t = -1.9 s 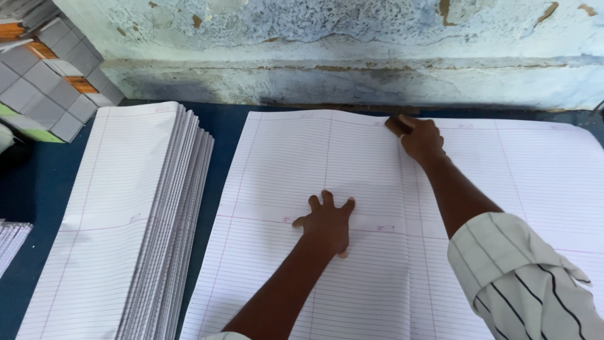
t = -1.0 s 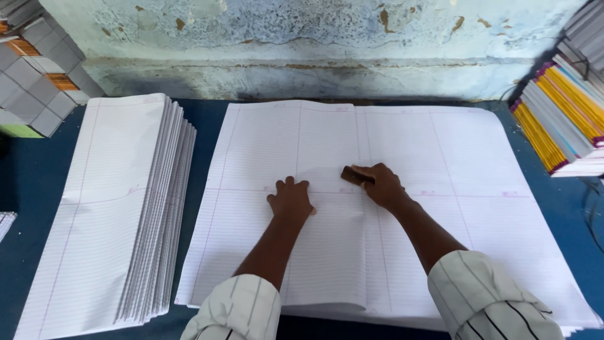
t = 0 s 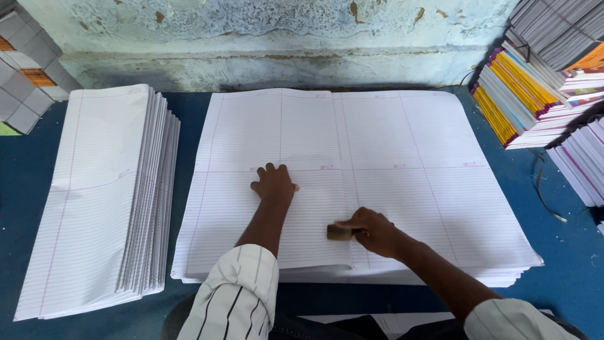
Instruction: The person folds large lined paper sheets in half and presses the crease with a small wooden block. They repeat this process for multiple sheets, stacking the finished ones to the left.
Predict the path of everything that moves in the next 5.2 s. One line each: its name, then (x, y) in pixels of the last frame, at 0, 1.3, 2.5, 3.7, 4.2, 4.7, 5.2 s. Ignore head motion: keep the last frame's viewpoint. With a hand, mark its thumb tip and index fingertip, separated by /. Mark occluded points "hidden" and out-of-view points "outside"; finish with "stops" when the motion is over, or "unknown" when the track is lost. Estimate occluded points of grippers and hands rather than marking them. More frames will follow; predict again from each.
small dark wooden block: (351, 232) (414, 203) (437, 201) stops
folded lined paper sheets: (269, 172) (267, 174) (267, 171) (343, 172) (332, 175) (331, 171) (322, 175)
left hand: (297, 188)/(282, 178) (294, 189)/(279, 176) (294, 186)/(280, 170) (261, 185)/(259, 188) (275, 184)/(274, 182) stops
right hand: (356, 236)/(333, 225) (418, 202)/(414, 184) (333, 174)/(341, 182) (405, 161)/(409, 168) (352, 175)/(369, 160) (357, 182)/(372, 160) (325, 190)/(341, 162)

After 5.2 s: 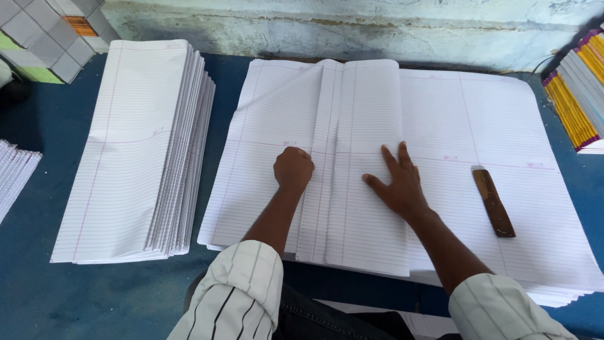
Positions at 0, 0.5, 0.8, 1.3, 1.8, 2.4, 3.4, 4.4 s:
left hand: (309, 164)/(309, 163) (318, 165)/(308, 164) (317, 165)/(307, 162) (314, 164)/(308, 162) (313, 164)/(308, 163) (312, 163)/(308, 164) (317, 160)/(320, 151) (329, 181)/(329, 141)
right hand: (364, 176)/(385, 148) (341, 180)/(362, 148) (373, 158)/(384, 141) (370, 163)/(382, 143) (366, 164)/(379, 143) (369, 164)/(382, 144) (364, 167)/(381, 145) (485, 212)/(501, 205)

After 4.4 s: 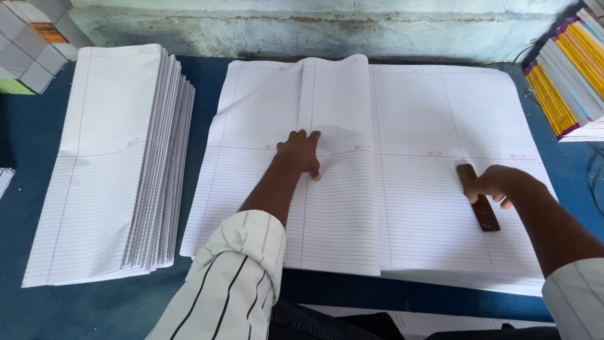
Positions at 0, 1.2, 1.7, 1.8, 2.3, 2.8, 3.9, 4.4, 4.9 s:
small dark wooden block: (478, 197) (368, 176) (380, 142) (379, 132) (374, 89) (370, 72) (373, 148) (378, 193) (385, 240)
left hand: (316, 180)/(315, 140) (318, 181)/(325, 141) (318, 185)/(324, 143) (318, 185)/(324, 143) (318, 187)/(324, 145) (315, 187)/(321, 146) (315, 175)/(314, 157) (315, 171)/(312, 167) (313, 170)/(311, 168)
right hand: (471, 202)/(486, 194) (372, 186)/(366, 167) (381, 154)/(379, 136) (380, 144)/(380, 127) (375, 101)/(377, 88) (372, 85)/(374, 71) (376, 157)/(371, 141) (382, 200)/(371, 183) (393, 241)/(374, 226)

